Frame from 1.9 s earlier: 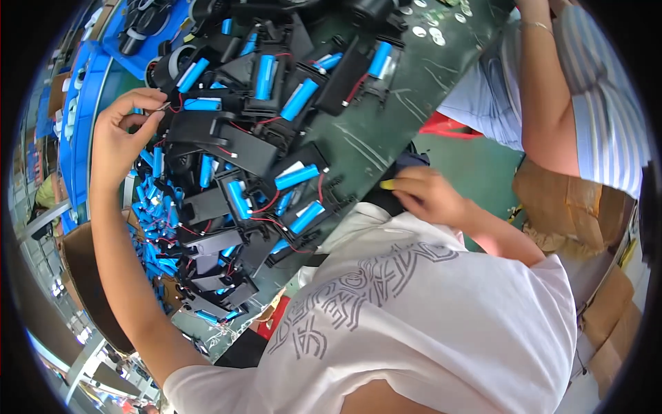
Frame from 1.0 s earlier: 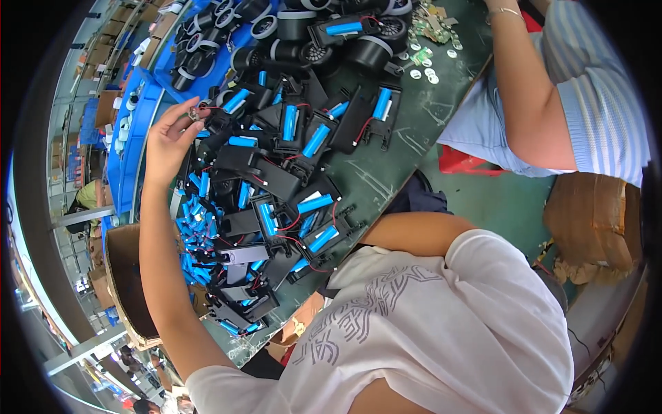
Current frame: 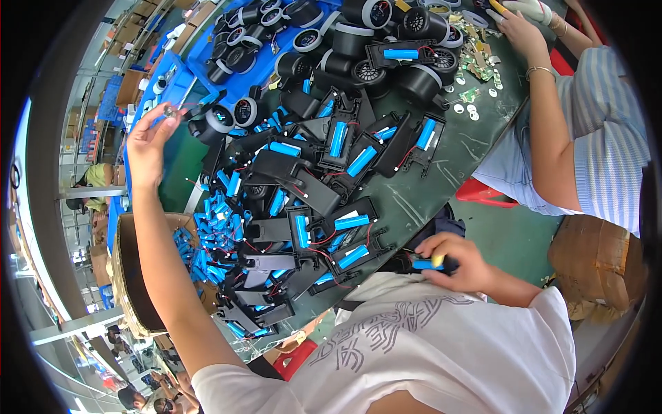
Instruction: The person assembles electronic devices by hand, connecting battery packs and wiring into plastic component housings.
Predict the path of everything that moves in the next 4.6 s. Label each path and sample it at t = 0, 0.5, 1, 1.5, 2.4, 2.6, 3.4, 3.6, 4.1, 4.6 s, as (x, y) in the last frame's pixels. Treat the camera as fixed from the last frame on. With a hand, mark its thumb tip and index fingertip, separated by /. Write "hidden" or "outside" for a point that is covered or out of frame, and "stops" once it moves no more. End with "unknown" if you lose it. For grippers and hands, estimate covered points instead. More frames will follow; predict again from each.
black motor housing wired to battery holder: (212, 121) (178, 146) (175, 159) (164, 172) stops
black motor housing with grey ring: (246, 112) (246, 112) (246, 112) (252, 107) (263, 97) (260, 101) (266, 98) (268, 96) (272, 96) (284, 93)
black holder with blue battery: (419, 264) (410, 194) (413, 181) (419, 148) (392, 140) (379, 126) (322, 134) (309, 137) (279, 143) (302, 135)
left hand: (168, 122)/(166, 107) (146, 148)/(143, 138) (150, 156)/(143, 146) (270, 82)/(267, 68) (251, 118)/(257, 98) (250, 123)/(257, 107) (271, 116)/(267, 99) (270, 126)/(266, 107) (274, 131)/(272, 114) (275, 121)/(271, 108)
right hand: (429, 274)/(434, 259) (421, 178)/(427, 166) (423, 154)/(422, 142) (415, 139)/(410, 122) (386, 137)/(394, 128) (363, 114)/(366, 103) (288, 111)/(288, 104) (288, 122)/(288, 115) (286, 123)/(286, 115) (297, 131)/(288, 113)

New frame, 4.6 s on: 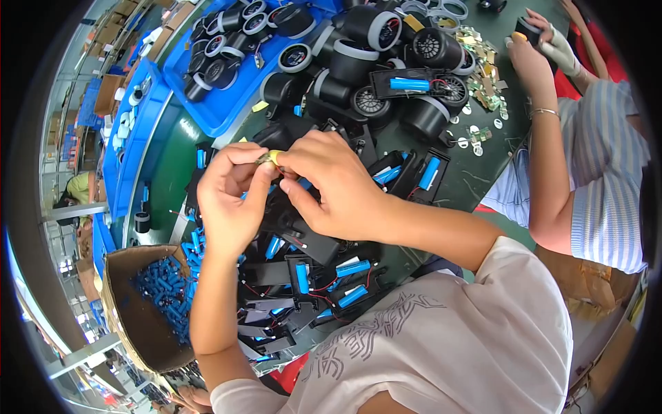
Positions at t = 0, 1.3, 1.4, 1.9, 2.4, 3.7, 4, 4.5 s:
black motor housing with grey ring: (277, 136) (280, 147) (276, 143) (221, 160) (158, 173) (163, 227) stops
black holder with blue battery: (300, 186) (312, 160) (310, 151) (217, 134) (157, 153) hidden (170, 211) (170, 211)
black motor housing with grey ring: hidden hidden hidden hidden hidden (302, 112) (311, 158) (304, 181)
left hand: (268, 165)/(263, 152) (245, 191)/(264, 173) (232, 177)/(251, 157) (159, 162)/(162, 142) (126, 175)/(126, 162) (292, 96)/(294, 73) (311, 142)/(308, 118) (290, 156)/(292, 138)
right hand: (294, 179)/(283, 162) (449, 166)/(457, 154) (450, 165)/(458, 153) (453, 165)/(461, 154) (456, 113)/(462, 96) (372, 134)/(364, 108) (334, 138)/(344, 93) (314, 155)/(316, 126)

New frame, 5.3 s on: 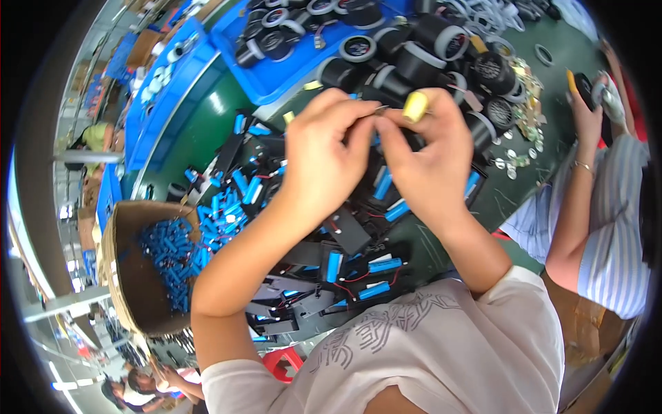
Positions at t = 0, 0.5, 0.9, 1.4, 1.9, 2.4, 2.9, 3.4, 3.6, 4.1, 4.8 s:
black holder with blue battery: hidden hidden hidden (391, 117) (299, 99) (190, 115) (179, 145) stops
black motor housing with grey ring: hidden hidden hidden (363, 136) (297, 132) (197, 136) (164, 177) stops
black holder with blue battery: (383, 184) (383, 184) (383, 184) (383, 184) (383, 184) (383, 184) (383, 184) (416, 172) (423, 177) (458, 159) (436, 134)
black motor housing with grey ring: hidden hidden hidden hidden hidden hidden hidden hidden hidden (451, 88) (389, 78)
left hand: (369, 119)/(373, 108) (359, 119)/(359, 109) (347, 129)/(345, 120) (339, 173)/(360, 152) (239, 120)/(249, 92) (161, 129)/(163, 117) (172, 94)/(164, 79) (462, 101)/(473, 98) (455, 108)/(465, 105) (434, 106)/(442, 100) (361, 107)/(373, 73)
right hand: (384, 119)/(406, 107) (375, 135)/(381, 123) (372, 137)/(378, 103) (429, 113)/(460, 67) (469, 115)/(496, 84) (470, 138)/(484, 117) (414, 178)/(423, 167) (445, 158)/(450, 149) (458, 169)/(461, 155) (465, 133)/(470, 106) (411, 117)/(411, 108)

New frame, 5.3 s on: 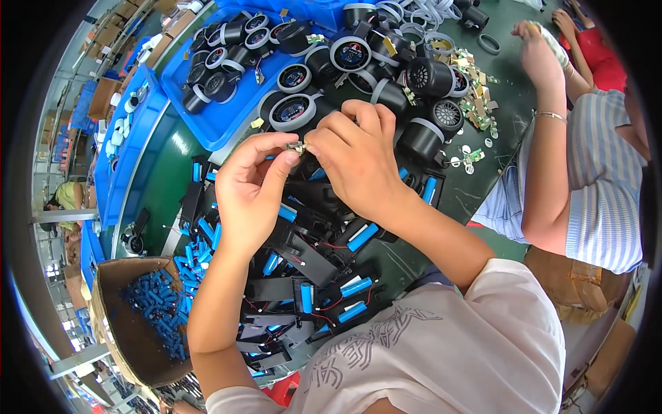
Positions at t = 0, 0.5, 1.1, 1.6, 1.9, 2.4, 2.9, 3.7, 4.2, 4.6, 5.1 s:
black holder with blue battery: hidden hidden hidden hidden (319, 175) (290, 215) (267, 235) (157, 197) (141, 190) stops
black motor housing with grey ring: (295, 114) (290, 113) hidden hidden hidden (292, 223) (282, 226) (160, 194) (129, 242) stops
left hand: (292, 155)/(294, 136) (297, 155)/(301, 139) (303, 148)/(304, 134) (293, 152)/(292, 140) (316, 183)/(321, 164) (309, 184)/(311, 152) (298, 139)/(289, 102) (144, 165)/(133, 160) (361, 101)/(376, 89) (329, 109)/(343, 98) (267, 145)/(269, 129)
right hand: (317, 151)/(316, 143) (317, 153)/(318, 148) (317, 158)/(316, 145) (312, 159)/(307, 106) (317, 179)/(302, 133) (380, 198)/(314, 106) (387, 215)/(306, 127) (402, 222)/(399, 210) (383, 226)/(369, 216) (372, 220)/(356, 213) (377, 219)/(373, 201)

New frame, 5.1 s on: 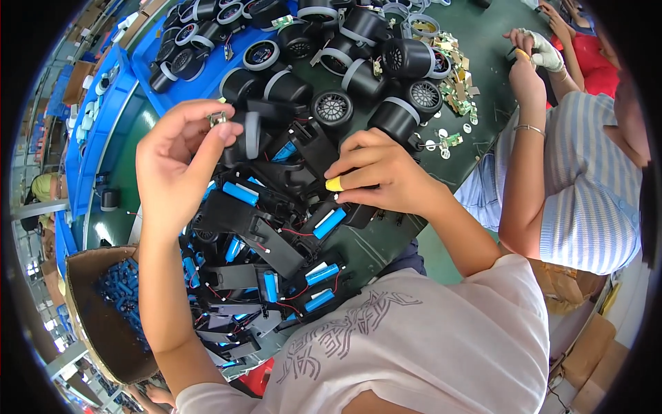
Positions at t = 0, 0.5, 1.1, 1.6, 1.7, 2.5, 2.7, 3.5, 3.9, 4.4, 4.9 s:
black holder with blue battery: hidden hidden hidden (256, 132) (262, 132) (335, 136) (353, 106) (95, 163) (95, 175) stops
black motor housing with grey ring: (242, 138) (236, 134) (222, 137) (242, 153) (246, 157) (290, 193) (314, 193) (109, 182) (102, 212) stops
black holder with blue battery: hidden hidden hidden hidden hidden hidden hidden (363, 170) (362, 174) (375, 124) hidden
black motor housing with grey ring: hidden hidden hidden hidden hidden hidden hidden hidden hidden (299, 48) (266, 139)
left hand: (224, 125)/(227, 107) (241, 159)/(243, 138) (250, 153)/(252, 141) (267, 142)/(268, 128) (271, 156)/(284, 132) (290, 155)/(318, 111) (288, 151)/(316, 106) (88, 174)/(83, 166) (228, 68)/(232, 42) (300, 35)/(301, 17) (252, 112)/(254, 87)
right hand: (345, 203)/(339, 184) (275, 164)/(278, 153) (270, 153)/(268, 149) (291, 135)/(280, 102) (295, 140)/(281, 97) (337, 222)/(272, 129) (352, 205)/(277, 143) (370, 167)/(370, 155) (367, 162)/(367, 160) (378, 98)/(380, 91) (291, 110)/(282, 97)

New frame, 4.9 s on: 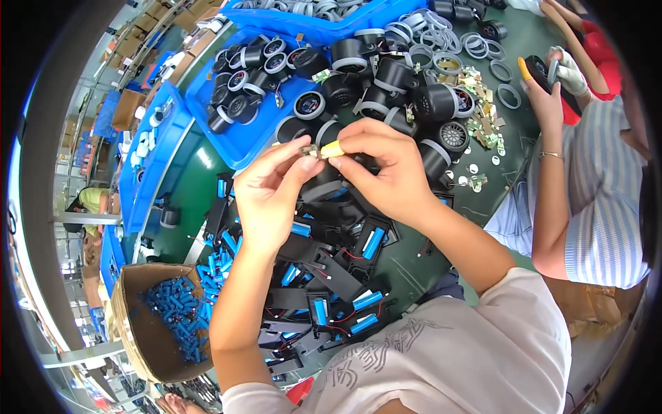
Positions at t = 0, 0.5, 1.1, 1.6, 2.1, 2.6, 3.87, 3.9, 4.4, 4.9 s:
black holder with blue battery: hidden hidden hidden (323, 173) (363, 163) (326, 137) (203, 186) stops
black motor housing with grey ring: (322, 184) (313, 195) (310, 190) (307, 185) (339, 180) (329, 164) (199, 206) stops
black holder with blue battery: (443, 204) (443, 204) (443, 204) (443, 204) (443, 204) (443, 204) (444, 231) (443, 224) (407, 191) hidden
black motor housing with grey ring: hidden hidden hidden hidden hidden hidden (402, 130) (397, 130) (375, 148) hidden
left hand: (309, 161)/(309, 140) (311, 179)/(315, 165) (329, 162)/(330, 150) (280, 188)/(289, 165) (322, 163)/(328, 127) (265, 146)/(262, 116) (393, 112)/(399, 103) (391, 105)/(395, 98) (353, 185)/(354, 154) (328, 240)/(322, 222)
right hand: (340, 160)/(333, 150) (329, 171)/(329, 145) (344, 159)/(347, 144) (342, 194)/(330, 118) (331, 201)/(339, 130) (352, 173)/(366, 105) (438, 214)/(441, 211) (438, 200)/(439, 199) (376, 185)/(378, 172) (350, 235)/(348, 226)

